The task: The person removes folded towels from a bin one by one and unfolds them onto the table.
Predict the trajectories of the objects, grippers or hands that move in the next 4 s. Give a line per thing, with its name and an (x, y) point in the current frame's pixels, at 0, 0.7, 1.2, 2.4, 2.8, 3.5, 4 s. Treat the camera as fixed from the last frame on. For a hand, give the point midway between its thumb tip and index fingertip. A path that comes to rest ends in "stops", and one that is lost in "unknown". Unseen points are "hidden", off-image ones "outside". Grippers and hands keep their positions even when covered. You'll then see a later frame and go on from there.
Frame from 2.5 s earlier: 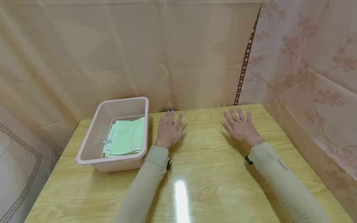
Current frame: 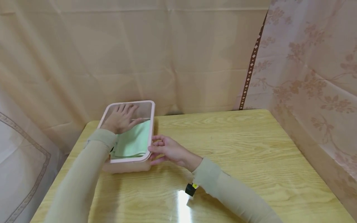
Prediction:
light green towel: (133, 140) (133, 140) (134, 138) (135, 135) (135, 128) (127, 111) (126, 109)
left hand: (140, 113) (141, 122) (143, 124) (135, 117) (133, 112) (128, 99) (130, 83)
right hand: (150, 144) (150, 145) (150, 145) (150, 147) (150, 145) (151, 134) (160, 107)

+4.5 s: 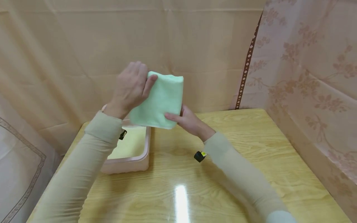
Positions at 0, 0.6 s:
light green towel: (158, 101) (177, 107)
left hand: (150, 78) (170, 84)
right hand: (165, 110) (186, 113)

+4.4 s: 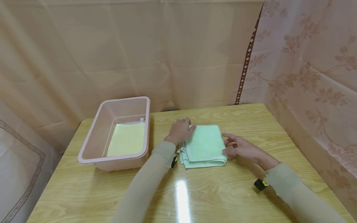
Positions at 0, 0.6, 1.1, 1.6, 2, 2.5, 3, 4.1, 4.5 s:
light green towel: (204, 146) (203, 145) (202, 145) (202, 144) (203, 144) (203, 144) (203, 143) (206, 140) (208, 140)
right hand: (222, 142) (220, 142) (206, 152) (189, 162) (188, 160) (189, 155) (182, 158) (195, 151) (205, 150)

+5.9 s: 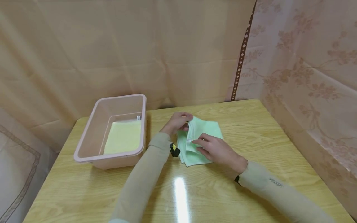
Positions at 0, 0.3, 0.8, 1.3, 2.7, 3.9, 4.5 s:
light green towel: (201, 138) (201, 137) (205, 140) (216, 140) (217, 139) (220, 143) (220, 144)
left hand: (194, 118) (194, 117) (204, 111) (227, 112) (254, 132) (196, 161) (192, 161)
right hand: (196, 146) (196, 147) (218, 135) (247, 138) (252, 148) (262, 147) (264, 148)

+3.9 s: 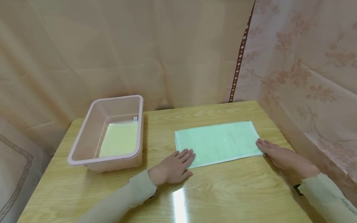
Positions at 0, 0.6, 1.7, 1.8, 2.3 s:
light green towel: (219, 144) (219, 146) (221, 148) (221, 147) (219, 137)
left hand: (194, 163) (191, 163) (186, 133) (184, 128) (181, 113)
right hand: (261, 149) (263, 150) (265, 124) (264, 120) (251, 101)

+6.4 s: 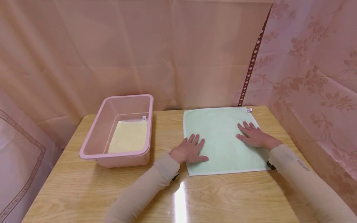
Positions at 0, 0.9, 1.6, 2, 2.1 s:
light green towel: (225, 138) (246, 140) stops
right hand: (238, 129) (260, 131) (262, 131) (261, 129) (260, 123)

